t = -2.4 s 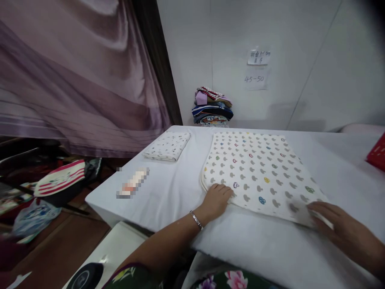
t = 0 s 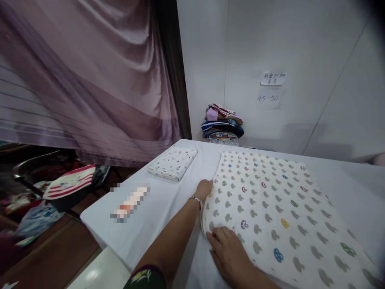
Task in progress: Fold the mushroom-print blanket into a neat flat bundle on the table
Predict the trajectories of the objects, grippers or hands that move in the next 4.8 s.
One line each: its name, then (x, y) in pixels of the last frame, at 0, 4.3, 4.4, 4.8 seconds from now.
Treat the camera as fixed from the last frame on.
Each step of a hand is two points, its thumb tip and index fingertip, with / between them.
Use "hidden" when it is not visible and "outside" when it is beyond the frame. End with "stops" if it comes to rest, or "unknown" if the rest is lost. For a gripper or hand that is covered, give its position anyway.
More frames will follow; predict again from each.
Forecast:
white mushroom-print blanket: (271, 197) (260, 196) stops
left hand: (212, 180)/(211, 187) (228, 182)/(226, 174) stops
right hand: (215, 251)/(205, 237) (217, 236)/(213, 233) (224, 231)/(219, 227) (315, 181)/(316, 182)

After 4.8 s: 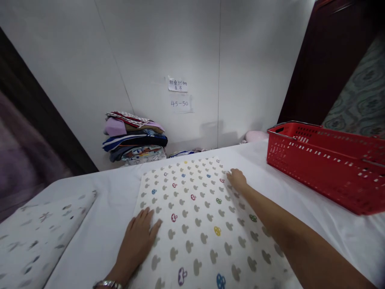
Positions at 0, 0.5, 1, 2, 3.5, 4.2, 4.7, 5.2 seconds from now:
white mushroom-print blanket: (196, 212) (196, 213) (196, 215) (197, 215) (195, 223) (196, 218) stops
left hand: (156, 225)/(154, 213) (154, 227)/(155, 216) (156, 227)/(154, 214) (156, 228)/(153, 214) outside outside stops
right hand: (228, 173)/(229, 172) (229, 172)/(230, 173) (226, 170)/(227, 171) (192, 169)/(193, 163) (281, 229)/(274, 226) (245, 196)/(245, 197) (245, 192)/(245, 194) (239, 184)/(240, 185)

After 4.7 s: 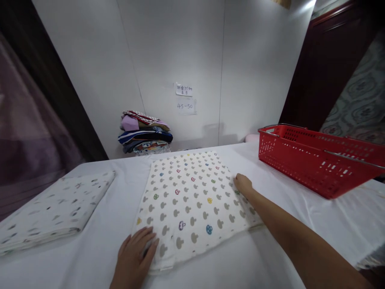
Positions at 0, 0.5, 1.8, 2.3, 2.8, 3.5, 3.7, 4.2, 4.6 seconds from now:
left hand: (156, 243)/(156, 237) (155, 246)/(155, 239) (178, 262)/(181, 245) (197, 253)/(202, 244) (198, 252)/(202, 243) (210, 241)/(215, 234) (217, 236)/(221, 232) (212, 236)/(220, 239) (216, 240)/(222, 238)
right hand: (235, 178)/(236, 180) (231, 173)/(232, 174) (272, 214)/(266, 211) (269, 221)/(262, 216) (265, 215)/(261, 211) (265, 223)/(256, 220) (260, 227)/(252, 226) (251, 223)/(244, 222) (253, 227)/(245, 224)

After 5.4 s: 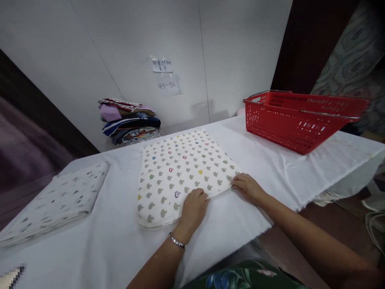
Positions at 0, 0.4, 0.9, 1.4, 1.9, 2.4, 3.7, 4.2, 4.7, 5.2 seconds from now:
left hand: (207, 199)/(208, 199) (207, 196)/(207, 200) (204, 192)/(205, 198) (205, 194)/(206, 198) (210, 198)/(211, 200) (206, 198)/(212, 195) (206, 199)/(212, 201) (207, 199)/(212, 201) (209, 198)/(211, 199) (210, 196)/(211, 197)
right hand: (235, 185)/(230, 186) (236, 187)/(230, 185) (227, 190)/(224, 189) (228, 187)/(226, 189) stops

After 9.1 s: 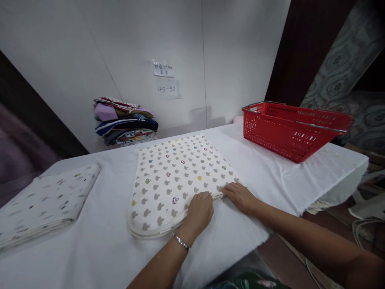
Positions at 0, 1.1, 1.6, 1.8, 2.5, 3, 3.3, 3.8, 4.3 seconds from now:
left hand: (209, 204)/(212, 204) (216, 198)/(219, 199) (215, 197)/(219, 196) (215, 198)/(219, 198) (215, 201)/(219, 201) (223, 204)/(227, 203) (225, 207)/(227, 205) (208, 212)/(211, 209) (195, 217)/(195, 218)
right hand: (226, 196)/(220, 192) (228, 195)/(224, 194) (250, 180)/(251, 185) (244, 183)/(250, 187) (242, 187)/(248, 190) (252, 186)/(255, 186) (249, 187)/(246, 184) (233, 208)/(225, 195) (215, 211)/(208, 209)

